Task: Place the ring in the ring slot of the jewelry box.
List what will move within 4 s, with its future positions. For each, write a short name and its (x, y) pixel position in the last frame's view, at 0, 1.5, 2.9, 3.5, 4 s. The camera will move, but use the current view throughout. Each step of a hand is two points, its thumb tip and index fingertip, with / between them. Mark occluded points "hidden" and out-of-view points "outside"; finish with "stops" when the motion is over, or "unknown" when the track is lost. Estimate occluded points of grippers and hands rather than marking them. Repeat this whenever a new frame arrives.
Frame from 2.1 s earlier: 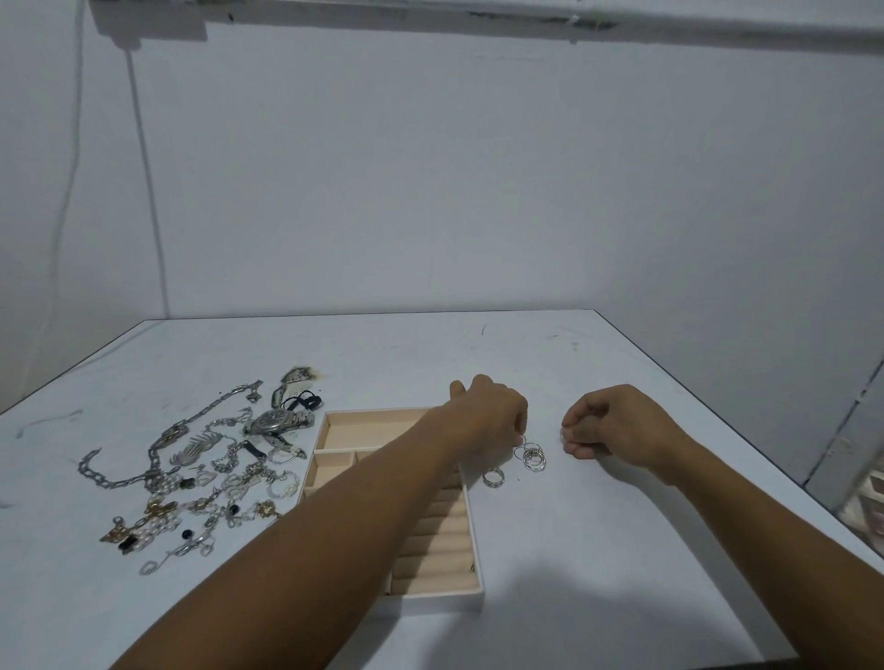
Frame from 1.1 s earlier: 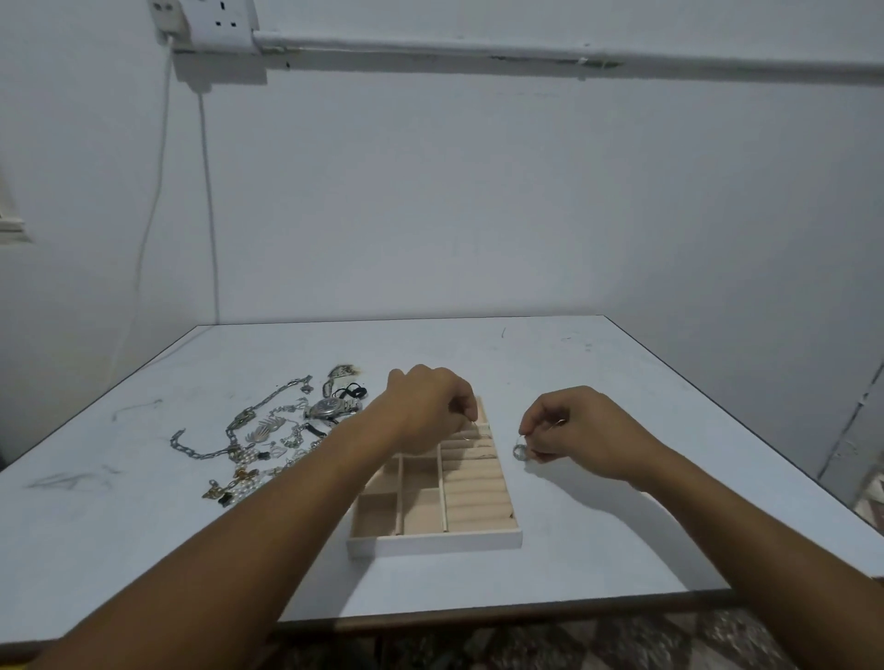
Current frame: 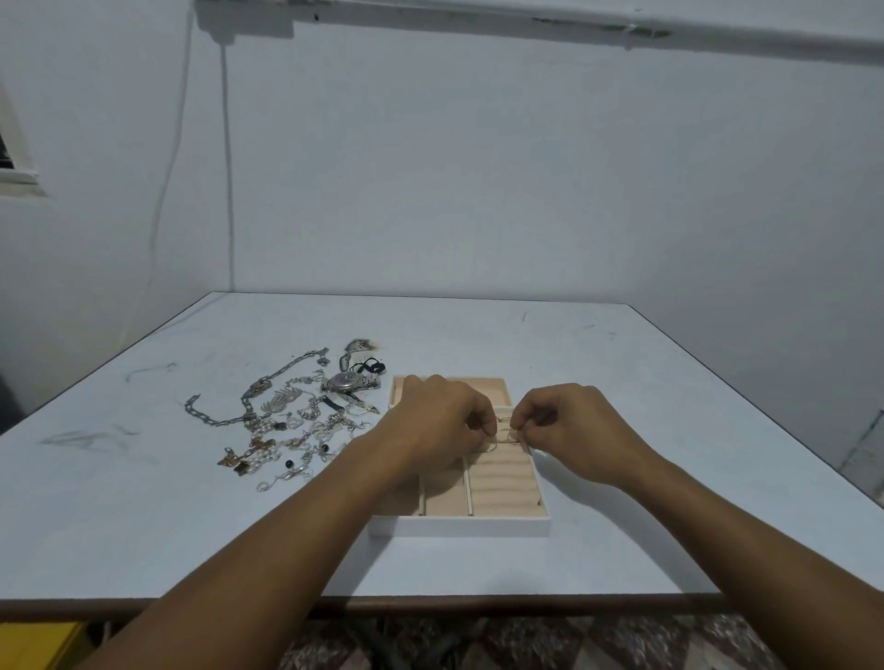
left hand: (491, 428)/(493, 423) (493, 444)/(489, 450) (469, 407)/(486, 388) (562, 427)/(552, 421) (547, 425)/(543, 425)
right hand: (528, 430)/(512, 434) (525, 437)/(513, 441) (537, 443)/(504, 438) (602, 417)/(586, 418) (580, 419)/(583, 414)

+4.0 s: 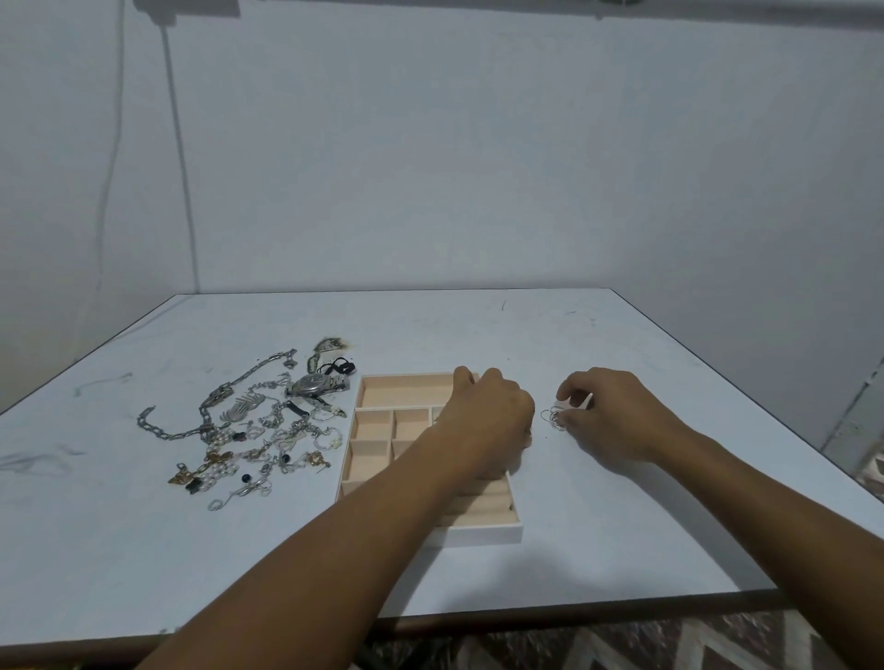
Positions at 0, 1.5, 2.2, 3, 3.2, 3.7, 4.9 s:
thick silver ring: hidden (434, 450) (444, 462) (455, 459) (455, 461) hidden (456, 461)
large ornate ring: (559, 417) (503, 436) (492, 445) (488, 446) (486, 449) (490, 449) (488, 458)
left hand: (522, 421)/(518, 421) (437, 435)/(436, 432) (461, 456)/(451, 446) (447, 459)/(457, 452) (441, 461)/(456, 458) (452, 446)/(477, 442) (437, 432)/(445, 415)
right hand: (557, 413)/(559, 407) (504, 438)/(515, 429) (501, 447)/(489, 439) (490, 442)/(490, 439) (487, 445)/(492, 443) (491, 441)/(490, 440) (488, 453)/(477, 446)

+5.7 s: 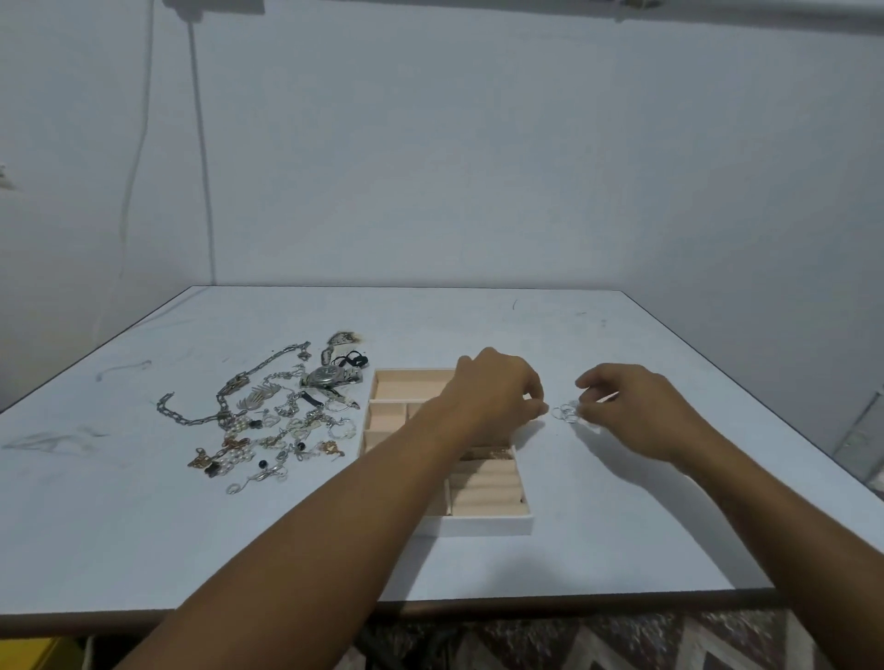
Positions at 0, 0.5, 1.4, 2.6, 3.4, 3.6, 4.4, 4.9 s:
thin ring: (559, 412) (562, 411) (547, 395) (466, 466) (468, 468) (468, 469) (466, 469) hidden
thin ring: (570, 413) (574, 415) (590, 416) (504, 464) (505, 465) (504, 466) (504, 468) hidden
left hand: (547, 398)/(540, 398) (559, 404)/(560, 402) (542, 383)/(544, 383) (473, 451)/(473, 447) (476, 471)/(476, 465) (474, 473)/(475, 466) (462, 459)/(462, 461) (538, 411)/(543, 414)
right hand: (578, 403)/(574, 387) (570, 415)/(578, 419) (590, 414)/(604, 417) (511, 460)/(509, 464) (512, 455)/(509, 463) (511, 455)/(508, 462) (522, 472)/(494, 459) (580, 443)/(563, 436)

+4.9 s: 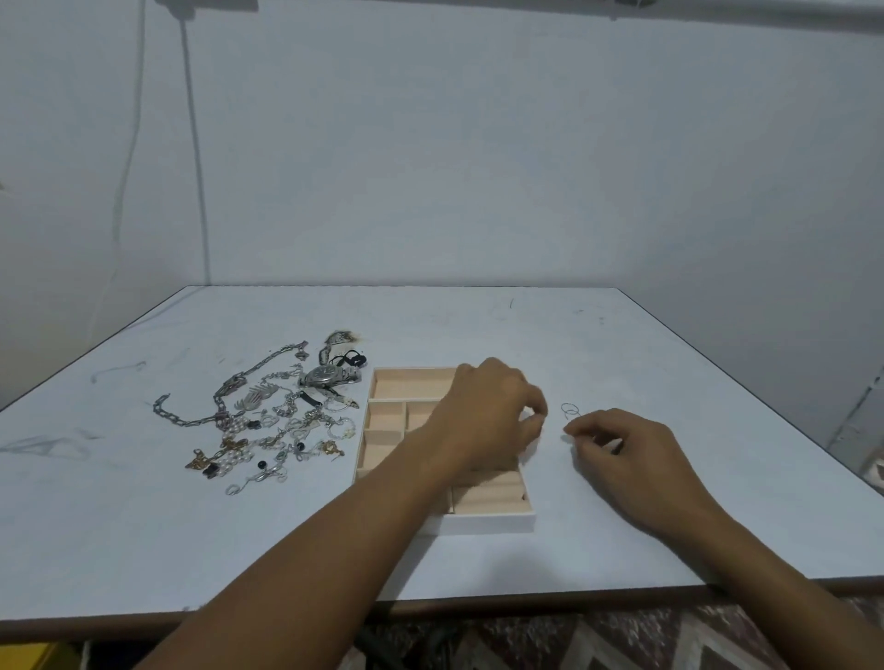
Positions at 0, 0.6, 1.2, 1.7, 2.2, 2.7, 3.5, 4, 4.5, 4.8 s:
thin ring: (568, 407) (572, 402) (572, 414) (574, 419) (565, 412) (455, 432) (470, 476) (468, 480) stops
thin ring: (573, 413) (587, 411) (585, 419) (601, 411) (600, 416) (572, 449) (507, 473) (501, 476) (497, 478) (495, 480)
left hand: (538, 409)/(543, 412) (558, 404)/(584, 406) (573, 405)/(577, 410) (577, 416)/(573, 412) (566, 409)/(559, 402) (452, 427)/(451, 427) (475, 467)/(474, 467) (476, 473)/(483, 476) (452, 470)/(462, 466) (434, 471)/(446, 468)
right hand: (580, 440)/(563, 433) (567, 404)/(575, 414) (581, 425)/(589, 429) (599, 409)/(606, 411) (603, 420)/(610, 420) (579, 442)/(573, 442) (519, 462)/(508, 467) (514, 466)/(503, 471) (505, 466)/(496, 473) (502, 473)/(490, 477)

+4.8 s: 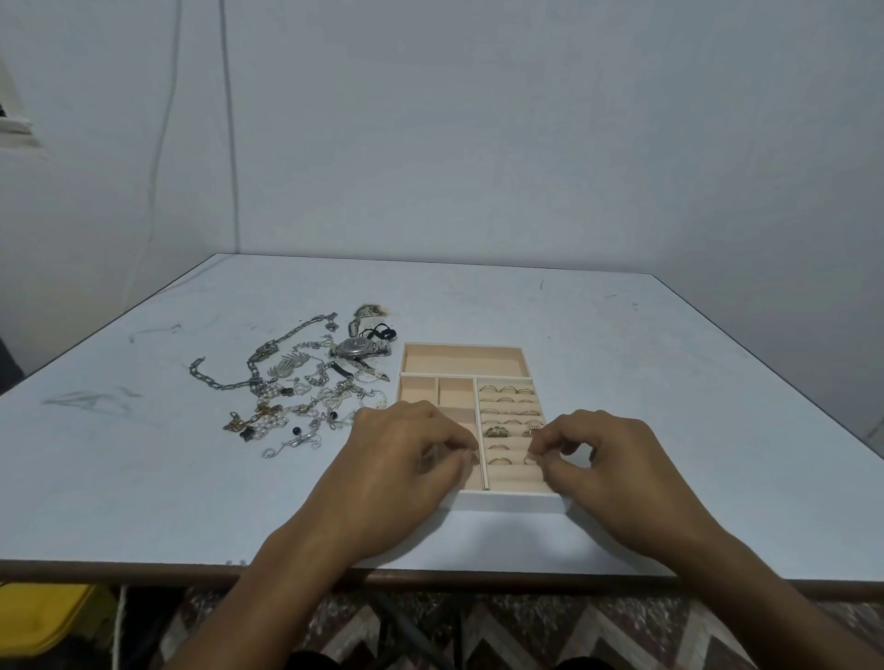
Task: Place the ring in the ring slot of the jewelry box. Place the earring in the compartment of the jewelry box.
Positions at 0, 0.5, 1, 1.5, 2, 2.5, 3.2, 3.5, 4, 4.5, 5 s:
silver hoop earring: (373, 401) (373, 401) (373, 401) hidden hidden hidden (419, 339) (427, 353) (427, 371) (450, 382) (453, 395)
left hand: (473, 447)/(483, 444) (475, 448)/(485, 442) (466, 448)/(474, 424) (363, 405)/(370, 378) (374, 384)/(359, 374) (376, 390)/(367, 388) (342, 363)/(350, 365) (336, 352)/(340, 360) (332, 352)/(340, 352) (326, 357)/(335, 358) (325, 359)/(336, 358)
right hand: (538, 453)/(527, 457) (558, 461)/(523, 457) (554, 454)/(523, 453) (427, 391)/(404, 391) (372, 364)/(371, 362) (384, 373)/(381, 369) (428, 330)/(428, 330) (438, 346)/(432, 345) (438, 362)/(432, 359) (453, 366)/(447, 365) (458, 387)/(450, 389)

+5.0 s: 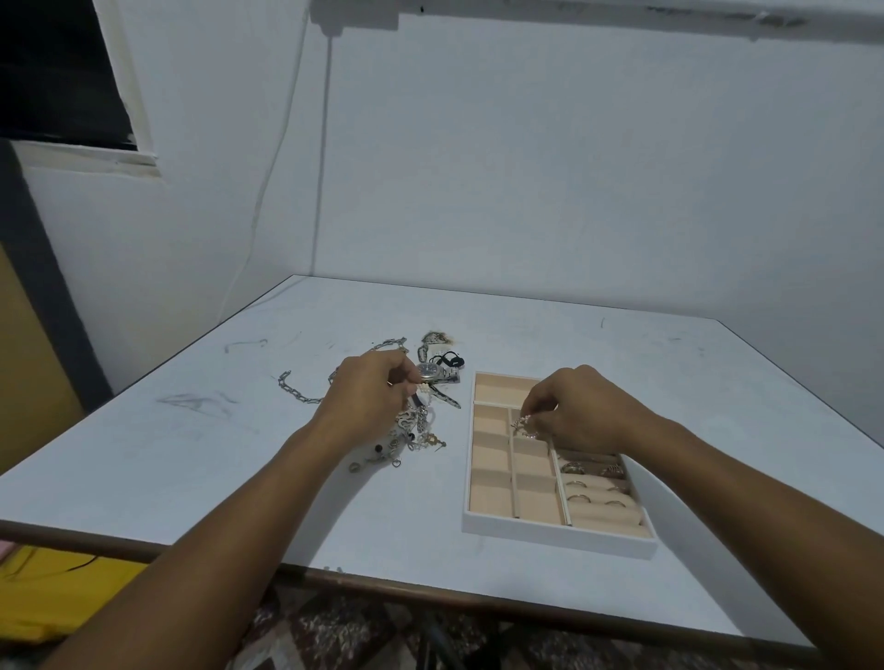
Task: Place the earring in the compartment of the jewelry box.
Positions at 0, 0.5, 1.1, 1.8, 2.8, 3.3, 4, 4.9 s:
silver hoop earring: (421, 394) (421, 393) (414, 391) (394, 379) (532, 420) (541, 427) (533, 431) hidden
small earring: hidden hidden hidden (428, 413) (584, 395) (572, 404) (511, 387) hidden
left hand: (409, 383)/(418, 383) (411, 381)/(418, 383) (403, 376)/(412, 380) (388, 366)/(393, 366) (514, 397)/(528, 400) (516, 440)/(540, 416) (400, 365)/(408, 361) (361, 385)/(350, 392)
right hand: (531, 420)/(522, 421) (532, 420)/(517, 420) (473, 392)/(461, 381) (435, 404)/(433, 407) (589, 393)/(581, 394) (576, 400)/(571, 404) (512, 384)/(505, 383) (366, 378)/(373, 378)

